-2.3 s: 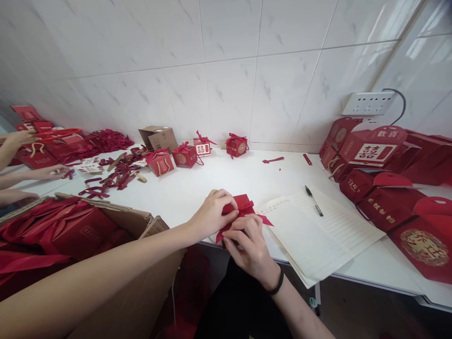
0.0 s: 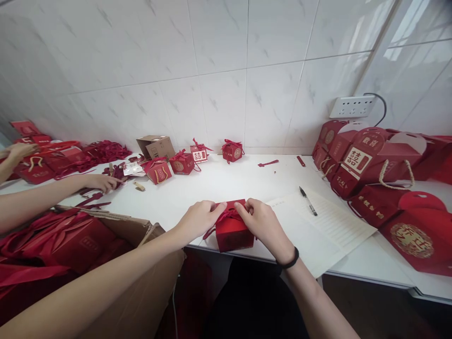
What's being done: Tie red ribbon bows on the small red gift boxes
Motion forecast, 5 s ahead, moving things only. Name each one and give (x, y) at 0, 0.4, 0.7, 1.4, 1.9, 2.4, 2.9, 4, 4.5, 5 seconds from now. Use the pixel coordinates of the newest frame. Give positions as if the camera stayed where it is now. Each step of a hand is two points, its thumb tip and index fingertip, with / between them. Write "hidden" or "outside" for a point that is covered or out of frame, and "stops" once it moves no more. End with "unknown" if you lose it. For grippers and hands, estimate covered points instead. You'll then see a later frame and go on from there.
small red gift box with ribbon bow: (234, 226) (237, 225) (238, 225) (241, 218) (243, 220) (245, 219) (243, 227) (218, 191) (209, 207) (200, 227)
clear pen with black grip: (308, 201) (308, 201) (308, 201) (308, 201) (308, 201) (308, 201) (308, 201) hidden hidden (310, 213)
left hand: (225, 203)/(214, 221) (223, 206)/(219, 217) (222, 207)/(217, 218) (229, 204)/(220, 217) (238, 217)/(239, 216) (238, 216)/(236, 220) (228, 201)/(226, 200) (207, 176)/(214, 173) unknown
right hand: (236, 203)/(247, 217) (244, 201)/(252, 217) (250, 200)/(257, 216) (233, 233)/(223, 232) (241, 243)/(233, 245) (231, 247)/(228, 254) (264, 206)/(260, 213) unknown

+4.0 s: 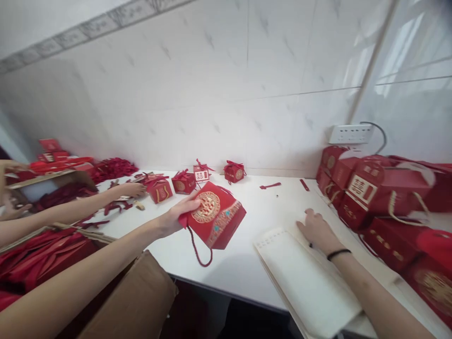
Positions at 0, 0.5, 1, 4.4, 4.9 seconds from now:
small red gift box with ribbon bow: (215, 217) (205, 235) (193, 256) hidden hidden
clear pen with black grip: hidden hidden (307, 258) (337, 283) (310, 273)
lined paper pad: (311, 278) (311, 278) (311, 278) (311, 278) (295, 263)

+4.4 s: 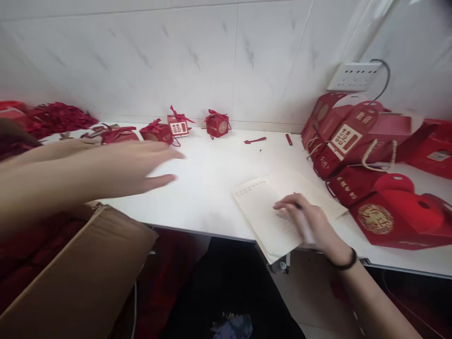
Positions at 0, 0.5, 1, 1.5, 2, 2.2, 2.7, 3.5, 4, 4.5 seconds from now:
small red gift box with ribbon bow: (157, 134) (157, 134) (157, 134) (157, 134) (157, 134) (157, 134) (157, 134) (157, 134) (158, 136) (224, 136)
clear pen with black grip: (304, 222) (280, 214) (275, 166) (275, 174) (276, 174) (276, 174) (276, 171) (290, 171) (281, 178) (257, 178)
lined paper pad: (279, 215) (271, 214) (271, 214) (272, 205) (269, 200) (268, 199) (267, 196) stops
right hand: (293, 207)/(285, 205) (270, 201)/(264, 196) (260, 173)/(266, 179) (255, 182)/(267, 187) (256, 181)/(267, 187) (257, 182)/(267, 187) (259, 177)/(271, 184) (268, 166)/(267, 177) (262, 172)/(263, 182) (256, 174)/(253, 172)

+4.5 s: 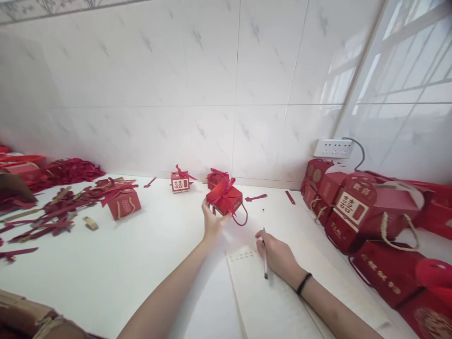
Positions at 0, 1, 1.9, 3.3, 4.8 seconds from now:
small red gift box with ribbon bow: (225, 197) (258, 233) (255, 237) stops
clear pen with black grip: (265, 254) (302, 273) stops
left hand: (229, 212)/(210, 196) (255, 230)/(256, 213) (249, 235)/(249, 214) (254, 233)/(255, 235) (254, 231)/(255, 234)
right hand: (262, 243)/(258, 240) (278, 224)/(281, 232) (275, 234)/(282, 241) (274, 242)/(280, 249) (277, 259)/(292, 268)

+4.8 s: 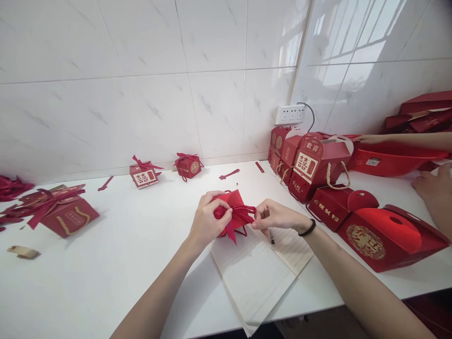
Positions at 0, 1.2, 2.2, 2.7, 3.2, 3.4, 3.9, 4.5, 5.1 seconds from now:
small red gift box with ribbon bow: (230, 212) (230, 211) (233, 211) (234, 212) (235, 213) stops
left hand: (227, 207)/(228, 210) (224, 209)/(230, 208) (229, 209)/(231, 212) (230, 211)/(232, 214) (230, 211)/(232, 214) (231, 212)/(233, 215) (236, 217)/(236, 217) stops
right hand: (250, 227)/(263, 230) (250, 250)/(250, 269) (244, 231)/(239, 240) (247, 210)/(251, 211) (252, 209)/(248, 210) (250, 205)/(249, 208) (249, 204)/(261, 217) (246, 205)/(259, 215) (249, 212)/(247, 213)

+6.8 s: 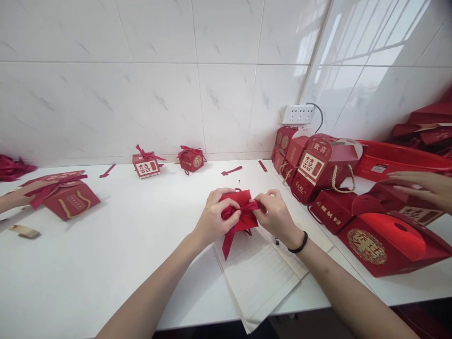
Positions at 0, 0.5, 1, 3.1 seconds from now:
right hand: (253, 201)/(255, 210) (250, 205)/(256, 211) (257, 192)/(259, 197) (382, 181)/(379, 166)

